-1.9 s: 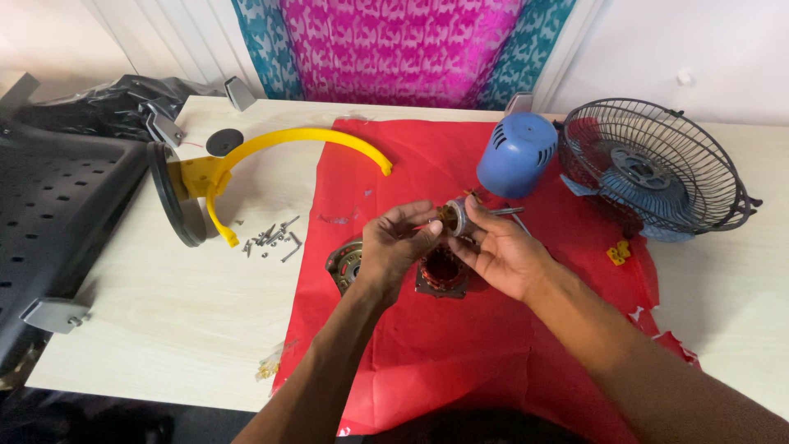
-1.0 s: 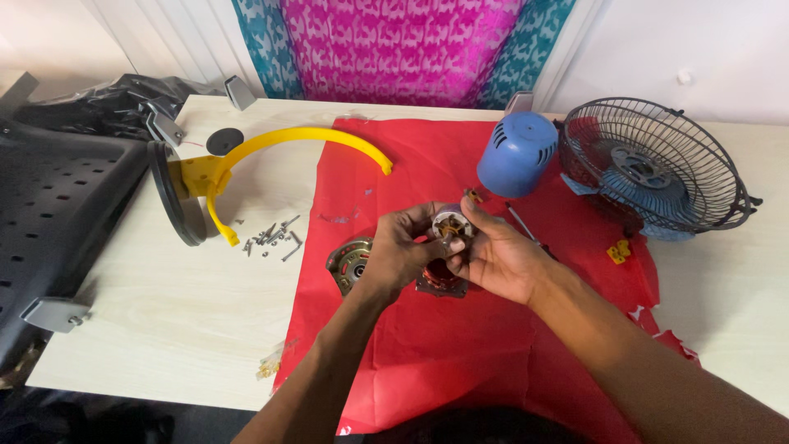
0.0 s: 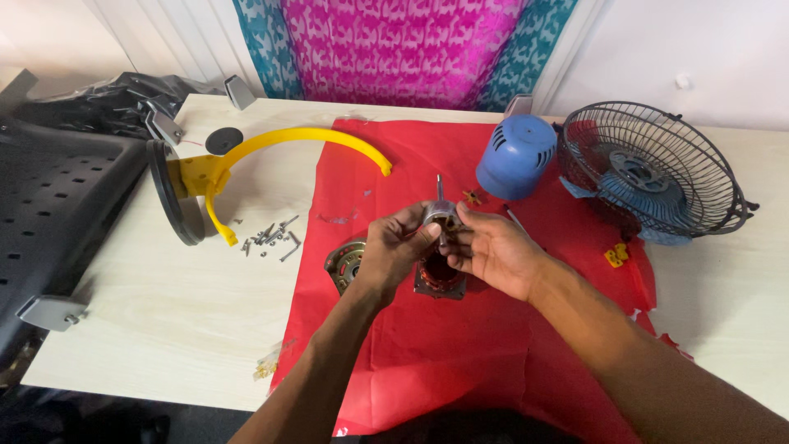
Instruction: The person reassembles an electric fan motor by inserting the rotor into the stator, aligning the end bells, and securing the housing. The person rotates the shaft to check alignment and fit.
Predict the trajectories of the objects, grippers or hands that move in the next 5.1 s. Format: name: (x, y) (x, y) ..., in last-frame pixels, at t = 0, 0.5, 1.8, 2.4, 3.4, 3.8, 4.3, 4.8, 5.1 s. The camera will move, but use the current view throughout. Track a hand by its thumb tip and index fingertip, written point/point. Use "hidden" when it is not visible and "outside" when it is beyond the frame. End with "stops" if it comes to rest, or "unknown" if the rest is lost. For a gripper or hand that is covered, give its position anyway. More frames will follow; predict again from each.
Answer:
silver motor rotor with shaft: (441, 217) (444, 212) (468, 216) (464, 219) (473, 222) (466, 224) (466, 221) (456, 220) (459, 219)
small amber finned plastic spacer: (444, 224) (437, 222) hidden (423, 220) (435, 218) (446, 223) stops
left hand: (437, 226)/(444, 209) (423, 212)/(433, 203) (425, 227)/(421, 218) (417, 213)/(425, 215) (437, 226)/(436, 216) (442, 226)/(444, 229) (446, 233)/(449, 222) (429, 216)/(436, 217) (454, 237)/(441, 207)
right hand: (463, 205)/(441, 223) (458, 219)/(453, 214) (463, 210)/(462, 203) (458, 231)/(462, 202) (472, 221)/(469, 215) (462, 238)/(462, 208) (460, 238)/(460, 203) (477, 203)/(454, 212) (472, 207)/(457, 214)

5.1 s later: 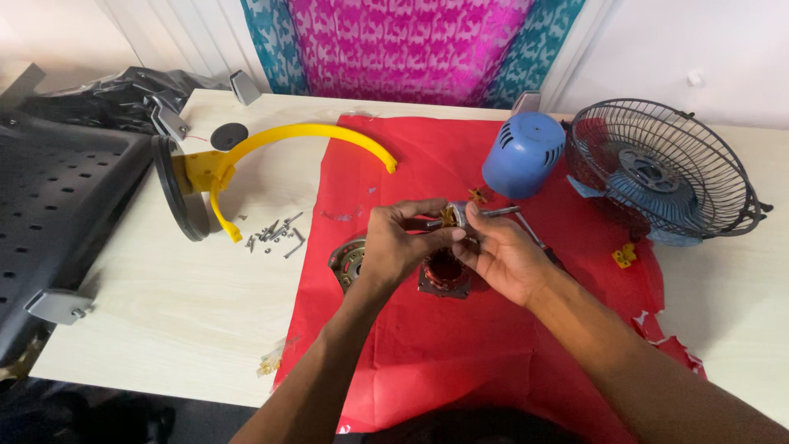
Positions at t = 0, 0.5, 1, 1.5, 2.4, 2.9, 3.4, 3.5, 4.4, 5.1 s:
small amber finned plastic spacer: (449, 217) (449, 219) (442, 224) (439, 228) (419, 220) (427, 220) (434, 214) (435, 214) (452, 221) (453, 229)
left hand: (457, 236)/(445, 205) (445, 227)/(445, 209) (437, 225)/(443, 205) (436, 236)/(436, 232) (412, 211)/(419, 214) (421, 207)/(428, 214) (432, 220)/(432, 213) (430, 217)/(433, 211) (444, 235)/(450, 206) (443, 243)/(446, 214)
right hand: (476, 205)/(461, 212) (472, 206)/(461, 212) (467, 210)/(460, 211) (465, 213)/(453, 223) (481, 205)/(473, 204) (468, 211)/(470, 197) (466, 210)/(467, 196) (469, 208)/(468, 199) (478, 199)/(460, 213) (470, 207)/(459, 221)

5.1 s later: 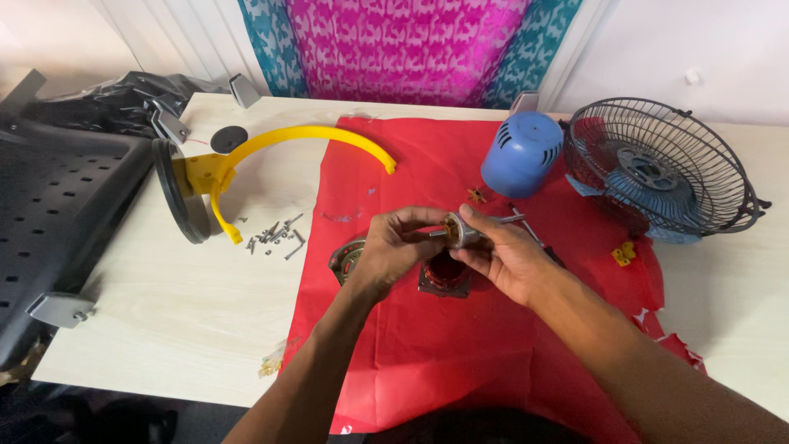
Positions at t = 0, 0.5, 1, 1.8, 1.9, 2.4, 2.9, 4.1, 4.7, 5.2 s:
silver motor rotor with shaft: (461, 231) (409, 222) (398, 230) (390, 231) (388, 232) (393, 241) (394, 240) (387, 242) (404, 239) (408, 235)
small amber finned plastic spacer: (477, 195) (477, 195) (469, 197) (460, 200) (458, 197) (462, 199) (462, 213) (436, 209) (457, 238) (453, 232)
left hand: (442, 245)/(445, 216) (415, 218)/(418, 217) (397, 219)/(403, 220) (385, 212)/(390, 219) (382, 210)/(389, 219) (387, 220)/(399, 223) (396, 218)/(403, 221) (384, 215)/(398, 240) (419, 233)/(419, 217) (417, 232)/(415, 218)
right hand: (469, 209)/(458, 223) (457, 203)/(458, 209) (473, 218)/(471, 186) (460, 204)/(457, 189) (462, 194)/(453, 182) (473, 191)/(455, 183) (469, 218)/(458, 203) (456, 241)/(437, 214) (461, 223)/(451, 225) (473, 202)/(456, 220)

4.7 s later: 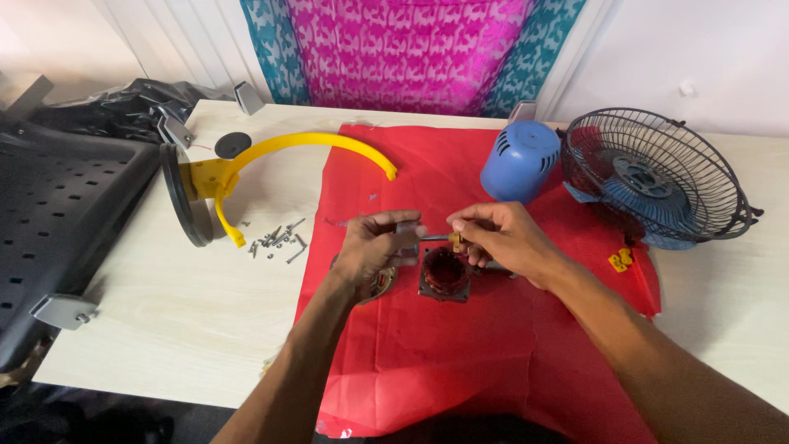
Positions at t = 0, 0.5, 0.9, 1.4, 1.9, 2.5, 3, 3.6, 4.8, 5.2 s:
silver motor rotor with shaft: (406, 241) (410, 237) (403, 243) (416, 235) (418, 229) (404, 243) (418, 237) (423, 230) (431, 233) (439, 240)
small amber finned plastic spacer: (457, 239) (454, 233) (446, 231) (456, 230) (456, 237) (440, 231) (453, 235) (451, 240) (454, 231) (460, 244)
left hand: (420, 235)/(420, 219) (418, 234)/(416, 220) (401, 213)/(407, 243) (423, 238)/(426, 216) (424, 249)/(426, 212) (399, 216)/(410, 244) (423, 222)/(428, 216) (427, 241)/(431, 211) (438, 238)/(440, 217) (437, 259)/(450, 227)
right hand: (461, 226)/(451, 227) (473, 205)/(456, 223) (442, 250)/(434, 210) (452, 238)/(451, 214) (462, 214)/(461, 236) (443, 249)/(435, 213) (453, 219)/(451, 236) (465, 224)/(455, 258) (454, 234)/(454, 243) (466, 224)/(468, 236)

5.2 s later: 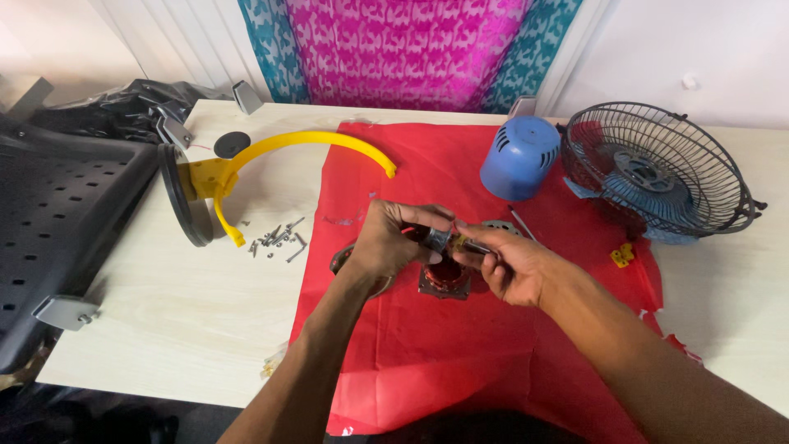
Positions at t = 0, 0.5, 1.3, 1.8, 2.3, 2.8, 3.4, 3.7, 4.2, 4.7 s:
silver motor rotor with shaft: (438, 239) (417, 245) (427, 240) (436, 242) (425, 250) (412, 263) (435, 238) (444, 238) (426, 239) (418, 256)
small amber finned plastic spacer: (459, 243) (443, 239) (451, 233) (454, 247) (444, 250) (432, 260) (452, 245) (457, 245) (441, 253) (436, 253)
left hand: (436, 258)/(448, 226) (413, 218)/(426, 231) (435, 220)/(437, 222) (432, 268)/(450, 235) (433, 228)/(433, 234) (419, 235)/(423, 274) (438, 264)/(446, 228) (430, 265)/(452, 240) (434, 244)/(435, 227) (422, 222)/(428, 255)
right hand: (465, 223)/(467, 235) (446, 259)/(440, 216) (452, 237)/(450, 224) (469, 235)/(465, 245) (448, 232)/(446, 234) (431, 279)/(425, 247) (455, 233)/(454, 243) (467, 242)/(465, 245) (442, 239)/(454, 260) (439, 275)/(431, 235)

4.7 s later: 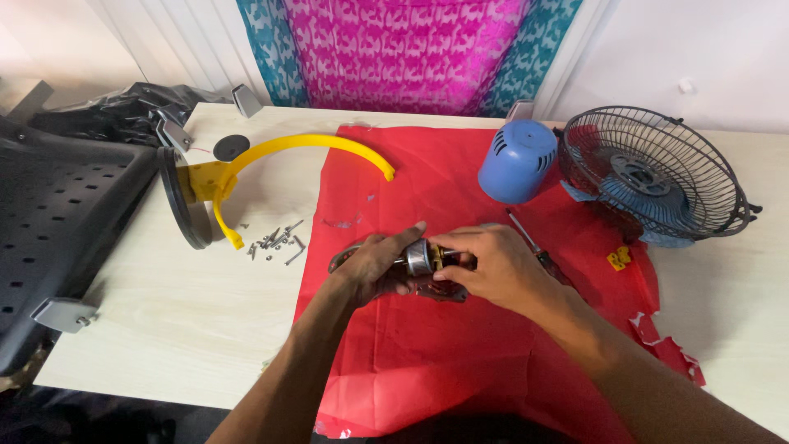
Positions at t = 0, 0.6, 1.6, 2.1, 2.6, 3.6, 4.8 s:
silver motor rotor with shaft: (418, 258) (441, 242) (421, 250) (441, 247) (429, 245) (446, 248) (440, 242)
small amber finned plastic spacer: (436, 255) (456, 249) (440, 249) (455, 252) (457, 253) (461, 253) (455, 248)
left hand: (422, 224)/(428, 257) (436, 269)/(448, 228) (425, 222)/(427, 249) (437, 268)/(447, 233) (435, 248)/(438, 227) (439, 275)/(453, 235) (438, 259)/(447, 226)
right hand: (439, 277)/(431, 237) (464, 237)/(460, 258) (445, 259)/(438, 227) (463, 241)/(458, 251) (436, 250)/(439, 256) (468, 247)/(457, 274) (458, 238)/(462, 266)

